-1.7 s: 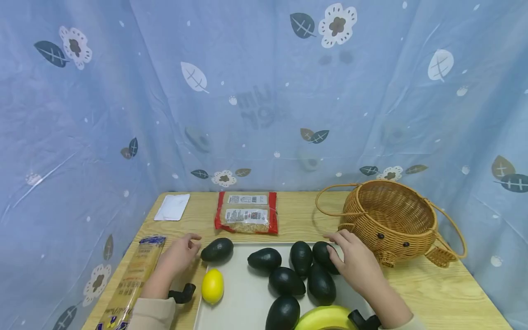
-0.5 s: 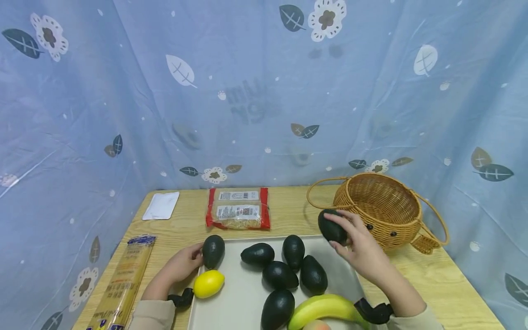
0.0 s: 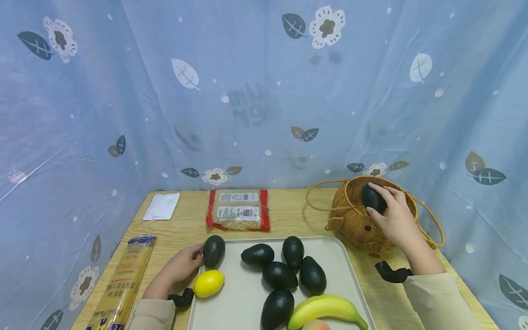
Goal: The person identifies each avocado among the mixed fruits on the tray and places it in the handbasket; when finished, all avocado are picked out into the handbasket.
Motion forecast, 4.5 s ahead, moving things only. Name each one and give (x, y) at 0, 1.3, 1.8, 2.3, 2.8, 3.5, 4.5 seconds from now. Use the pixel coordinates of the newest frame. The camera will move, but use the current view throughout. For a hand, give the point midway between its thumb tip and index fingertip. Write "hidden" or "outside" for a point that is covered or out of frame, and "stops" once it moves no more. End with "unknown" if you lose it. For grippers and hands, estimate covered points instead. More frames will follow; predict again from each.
dark green avocado: (374, 199) (382, 230) stops
dark green avocado: (293, 252) (293, 252) (293, 253) (291, 252) (293, 255) (297, 251) (380, 195)
right hand: (372, 197) (318, 229) (297, 255) (292, 255) (294, 257) (292, 251) (380, 189)

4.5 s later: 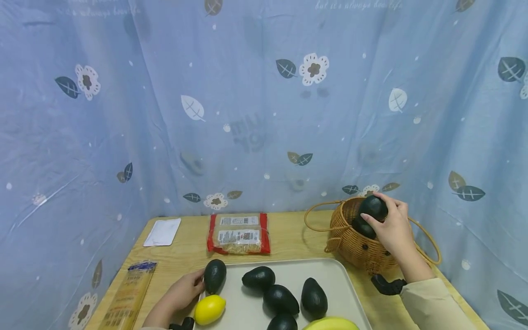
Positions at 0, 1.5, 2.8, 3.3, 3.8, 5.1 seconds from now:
dark green avocado: (373, 210) (360, 224) stops
dark green avocado: (314, 298) (314, 298) (306, 292) (325, 247) (356, 213) hidden
right hand: (372, 204) (321, 256) (296, 293) (317, 244) (352, 207) (371, 209)

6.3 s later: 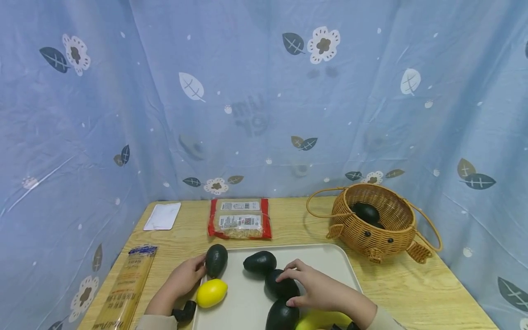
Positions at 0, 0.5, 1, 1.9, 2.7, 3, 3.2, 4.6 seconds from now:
dark green avocado: (281, 285) (280, 285) (283, 282) (335, 213) (376, 201) hidden hidden hidden
right hand: (282, 295) (279, 291) (277, 284) (333, 212) (380, 198) (379, 202) (368, 203) outside

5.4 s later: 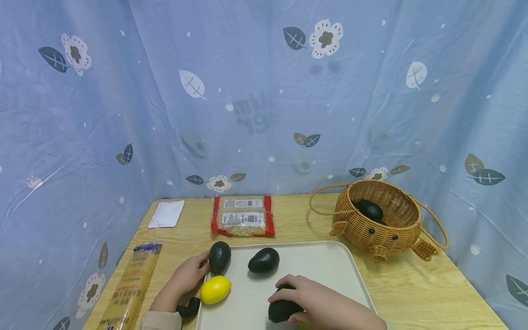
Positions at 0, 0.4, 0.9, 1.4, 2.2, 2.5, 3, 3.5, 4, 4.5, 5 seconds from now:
dark green avocado: (285, 308) (304, 265) (345, 213) (373, 204) hidden hidden hidden hidden hidden hidden hidden
dark green avocado: (264, 260) (264, 260) (264, 260) (264, 260) (264, 260) (264, 260) (264, 260) (261, 265) (263, 272) (293, 224) (341, 191)
right hand: (280, 316) (299, 273) (342, 213) (373, 201) (352, 203) (323, 206) (267, 232) (251, 265) (257, 279) (286, 228) (337, 187)

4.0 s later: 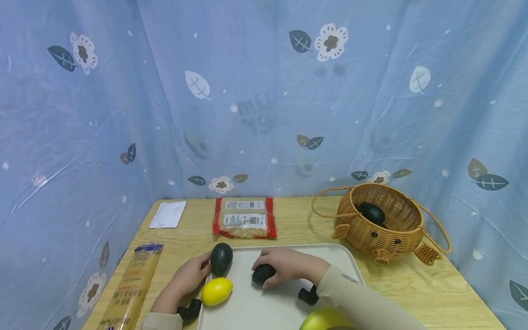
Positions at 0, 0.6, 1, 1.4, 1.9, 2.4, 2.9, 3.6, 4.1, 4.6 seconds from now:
dark green avocado: (265, 274) (296, 225) (345, 193) (373, 196) (374, 210) stops
dark green avocado: (221, 259) (221, 259) (221, 259) (221, 259) (221, 259) (221, 259) (221, 259) (219, 263) (221, 266) (245, 240)
right hand: (259, 281) (288, 229) (340, 190) (370, 190) (375, 191) (334, 198) (252, 228) (210, 269) (215, 277) (239, 250)

